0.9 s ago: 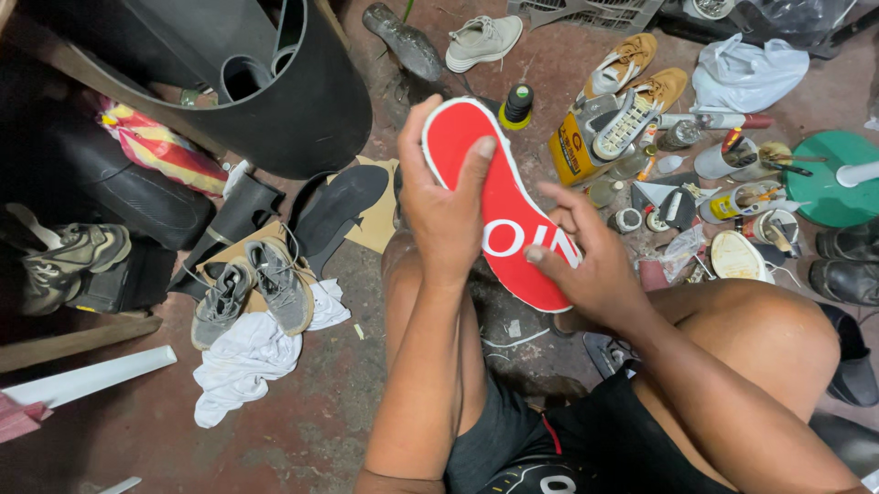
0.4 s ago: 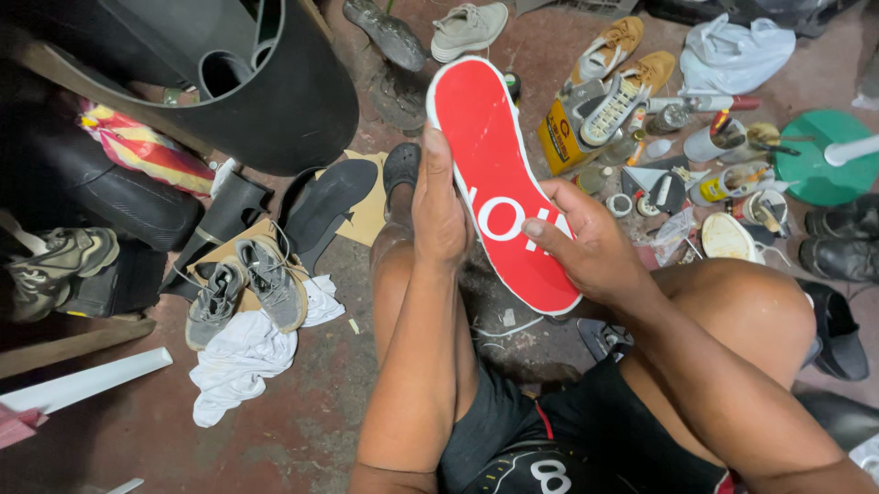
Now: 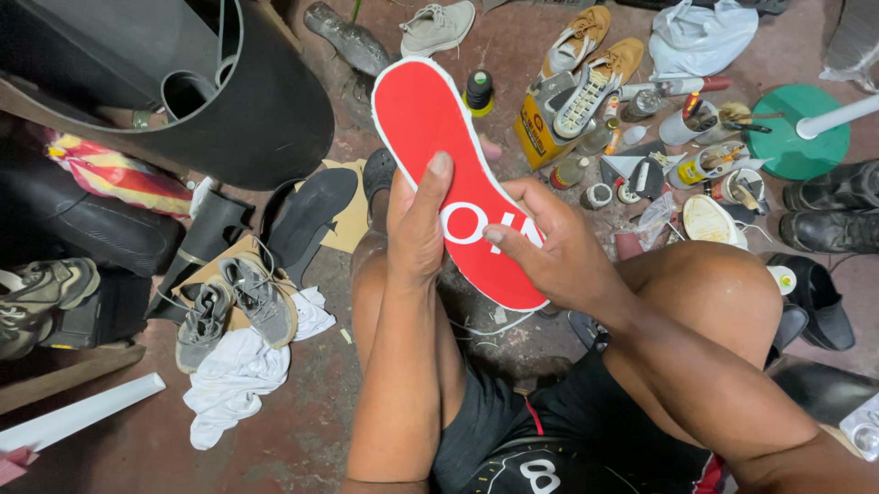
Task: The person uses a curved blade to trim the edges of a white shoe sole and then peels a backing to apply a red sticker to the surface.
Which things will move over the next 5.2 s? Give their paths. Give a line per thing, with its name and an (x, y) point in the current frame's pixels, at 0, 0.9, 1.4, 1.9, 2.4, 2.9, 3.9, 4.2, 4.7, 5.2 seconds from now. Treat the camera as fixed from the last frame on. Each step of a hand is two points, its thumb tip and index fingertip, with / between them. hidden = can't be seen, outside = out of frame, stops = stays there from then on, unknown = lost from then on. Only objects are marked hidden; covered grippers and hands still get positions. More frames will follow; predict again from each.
white shoe sole with red lettered covering: (461, 185) (463, 186) (460, 182) (450, 195) (456, 189) (464, 182) (457, 184) (456, 186) (471, 175) (481, 173)
left hand: (437, 155)/(464, 133) (431, 150)/(377, 104) (456, 146)/(378, 107) (368, 193)/(354, 162) (365, 150)/(438, 108) (398, 165)/(471, 120) (368, 169)/(466, 132) (372, 171)/(459, 123) (423, 176)/(412, 157) (447, 203)/(444, 170)
right hand: (490, 231)/(488, 201) (492, 234)/(502, 195) (489, 231)/(503, 191) (482, 233)/(487, 198) (487, 229)/(482, 206) (498, 222)/(491, 200) (494, 227)/(492, 205) (497, 224)/(485, 200) (500, 217)/(504, 186) (505, 212)/(501, 185)

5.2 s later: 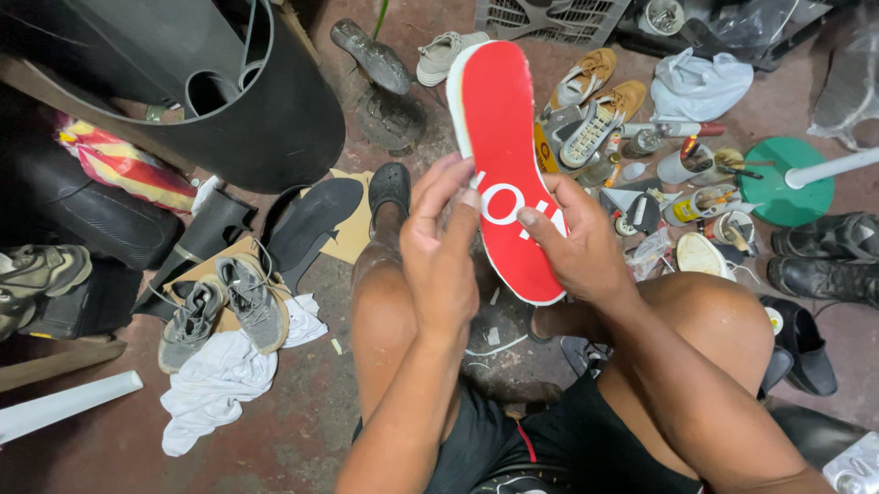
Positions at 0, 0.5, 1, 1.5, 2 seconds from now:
white shoe sole with red lettered covering: (505, 173) (526, 164) (487, 178) (452, 203) (390, 200)
left hand: (473, 196)/(473, 165) (500, 214)/(500, 183) (385, 158)/(467, 121) (376, 166)/(424, 105) (277, 156)/(351, 96)
right hand: (524, 213)/(521, 189) (537, 215)/(529, 184) (515, 220)/(510, 194) (481, 240)/(484, 207) (487, 321)/(476, 203)

